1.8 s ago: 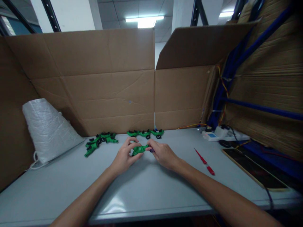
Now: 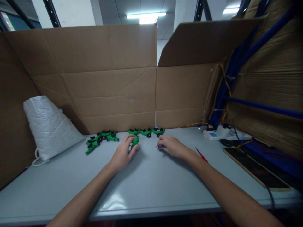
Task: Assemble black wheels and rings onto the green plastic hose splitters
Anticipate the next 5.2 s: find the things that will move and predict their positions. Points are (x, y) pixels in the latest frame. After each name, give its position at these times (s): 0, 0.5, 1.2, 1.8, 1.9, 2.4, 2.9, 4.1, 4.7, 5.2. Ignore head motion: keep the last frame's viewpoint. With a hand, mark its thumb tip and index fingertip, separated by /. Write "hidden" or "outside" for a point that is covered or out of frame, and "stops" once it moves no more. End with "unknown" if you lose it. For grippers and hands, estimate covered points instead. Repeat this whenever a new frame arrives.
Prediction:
green Y-shaped hose splitter: (135, 142) (134, 147) (136, 149) (134, 146) (133, 147) (135, 146) (136, 142) (135, 148) (134, 145) (132, 144)
purple-handled screwdriver: (161, 146) (160, 144) (155, 148) (160, 143) (160, 143) (156, 145) (154, 152) (153, 149) hidden hidden
small black O-ring: hidden hidden (145, 145) (156, 144) (156, 145) hidden hidden hidden (158, 149) (158, 149)
left hand: (137, 146)/(139, 140) (134, 139)/(135, 140) (140, 142)/(138, 146) (139, 142)/(136, 142) (136, 139)/(134, 143) (138, 142)/(135, 143) (139, 145)/(131, 145) (139, 143)/(137, 143) (139, 142)/(135, 144) (138, 144)/(133, 143)
right hand: (161, 147)/(158, 149) (157, 144)/(154, 145) (147, 148)/(148, 149) (157, 143)/(157, 145) (159, 144)/(158, 146) (152, 146)/(151, 146) (145, 155)/(146, 150) (146, 151)/(149, 152) (170, 138)/(172, 140) (167, 138)/(173, 140)

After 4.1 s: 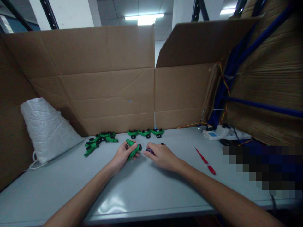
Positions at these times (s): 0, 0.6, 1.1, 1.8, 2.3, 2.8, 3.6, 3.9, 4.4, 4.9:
purple-handled screwdriver: (151, 151) hidden hidden (179, 155) stops
red screwdriver: (206, 162) (206, 162) (201, 155) (195, 147) (149, 142) (150, 148) (151, 148) (150, 148) stops
black wheel-shaped collar: (140, 147) (138, 149) (137, 148) (137, 144) (135, 143) (140, 147) stops
small silver retaining ring: hidden hidden hidden hidden (135, 143) (141, 147) stops
left hand: (138, 144)/(136, 145) (138, 144)/(134, 145) (137, 146)/(132, 144) (136, 146)/(130, 143) (136, 148)/(136, 142) (139, 152)/(141, 145) (139, 152)/(143, 144) stops
right hand: (145, 152)/(148, 153) (169, 139)/(172, 141) (167, 139)/(172, 141) (193, 144)/(194, 147) (151, 143)/(149, 143) (150, 150)/(150, 151) stops

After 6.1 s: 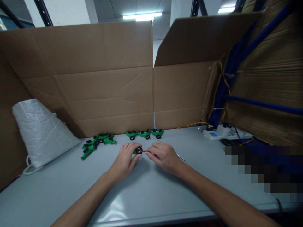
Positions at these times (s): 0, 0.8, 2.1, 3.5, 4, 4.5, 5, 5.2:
green Y-shaped hose splitter: (136, 151) (136, 152) (134, 154) (131, 150) (132, 152) (137, 156) (141, 161) (143, 165)
red screwdriver: (151, 153) (150, 153) (152, 154) (163, 149) (157, 141) (150, 150) (149, 156) (149, 156)
black wheel-shaped collar: (139, 151) (140, 152) (138, 152) (135, 148) (136, 150) (145, 153) (147, 154) (147, 155)
small silver retaining ring: (140, 151) (140, 152) (140, 151) (155, 151) (151, 153) hidden hidden hidden
left hand: (141, 156)/(142, 149) (141, 157)/(143, 149) (140, 156)/(141, 151) (138, 153)/(137, 147) (138, 156)/(138, 149) (142, 159)/(143, 152) (149, 164)/(149, 163) (148, 164)/(148, 166)
right hand: (147, 154)/(150, 156) (147, 153)/(149, 156) (145, 153)/(151, 160) (156, 150)/(167, 151) (157, 142)/(160, 146) (144, 156)/(148, 153) (146, 157)/(149, 160) (146, 157)/(148, 159)

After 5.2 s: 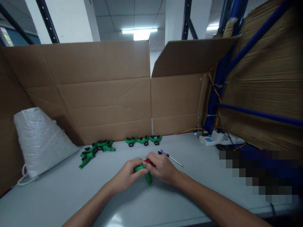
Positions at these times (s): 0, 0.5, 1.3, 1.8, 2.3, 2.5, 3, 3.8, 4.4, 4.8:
green Y-shaped hose splitter: (143, 170) (140, 165) (140, 168) (139, 167) (139, 167) (139, 168) (138, 166) (138, 162) (128, 151) (130, 152)
red screwdriver: (149, 161) (148, 158) (148, 162) (149, 163) (149, 165) (149, 165) (148, 163) (153, 158) (153, 160) (152, 163)
black wheel-shaped collar: (147, 160) (148, 162) (150, 164) (150, 164) (148, 161) (149, 164) (148, 160) (154, 156) (154, 162) (154, 165)
white washer ring: hidden hidden hidden hidden hidden hidden hidden (143, 160) (133, 148) (134, 148)
left hand: (148, 169)/(148, 171) (146, 169)/(145, 166) (148, 171)/(150, 165) (148, 171)/(149, 168) (147, 171)/(149, 168) (148, 172)/(148, 170) (147, 170)/(148, 170) (144, 166)/(145, 158) (134, 152)/(132, 147) (135, 153)/(134, 147)
right hand: (146, 162)/(147, 165) (144, 161)/(148, 162) (146, 162)/(147, 162) (146, 163)/(147, 163) (146, 165)/(147, 163) (146, 164)/(147, 163) (146, 163)/(147, 162) (150, 158)/(150, 156) (151, 162)/(154, 161) (149, 167)/(152, 163)

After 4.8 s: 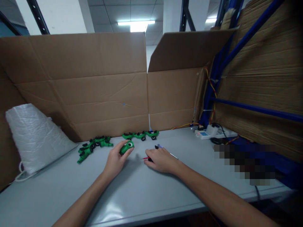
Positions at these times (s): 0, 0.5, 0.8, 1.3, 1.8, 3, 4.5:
green Y-shaped hose splitter: (126, 148) (131, 152) (135, 156) (135, 150) (136, 149) (133, 154) (126, 147)
red screwdriver: (148, 158) (149, 152) (147, 155) (148, 152) (148, 153) (143, 155) (152, 148)
white washer ring: (130, 144) (136, 149) hidden hidden hidden (135, 155) hidden
left hand: (132, 149)/(130, 143) (137, 155)/(136, 148) (140, 160)/(139, 152) (139, 155)/(138, 151) (138, 152)/(137, 156) (134, 148)/(133, 157) (131, 146)/(128, 151)
right hand: (145, 162)/(149, 158) (143, 154)/(146, 152) (141, 157)/(143, 154) (141, 154)/(143, 154) (141, 155)/(143, 154) (140, 156)/(145, 158) (147, 149)/(154, 151)

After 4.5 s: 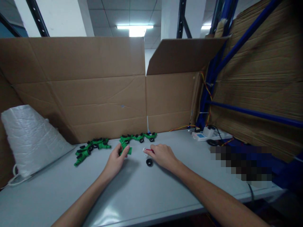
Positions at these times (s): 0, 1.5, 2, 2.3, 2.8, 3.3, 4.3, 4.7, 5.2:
green Y-shaped hose splitter: (125, 148) (121, 154) (120, 153) (120, 161) (116, 165) (116, 165) (127, 159) (131, 162) (126, 161)
red screwdriver: (150, 150) (153, 145) (152, 144) (158, 140) (167, 139) (169, 142) (173, 151) stops
white washer ring: hidden (128, 161) (125, 162) (125, 162) (125, 162) (125, 162) (133, 162) (137, 161) (133, 162)
left hand: (130, 147)/(127, 153) (129, 148)/(128, 154) (123, 148)/(125, 148) (119, 147)/(119, 146) (119, 150)/(120, 149) (119, 148)/(117, 153) (128, 161)/(130, 158) (134, 166)/(139, 158) (129, 163)/(134, 159)
right hand: (145, 151)/(153, 153) (151, 147)/(155, 148) (152, 146)/(154, 147) (158, 141)/(159, 141) (169, 143)/(168, 142) (166, 141)/(165, 141) (149, 154)/(151, 153) (143, 158)/(145, 157) (147, 152)/(147, 154)

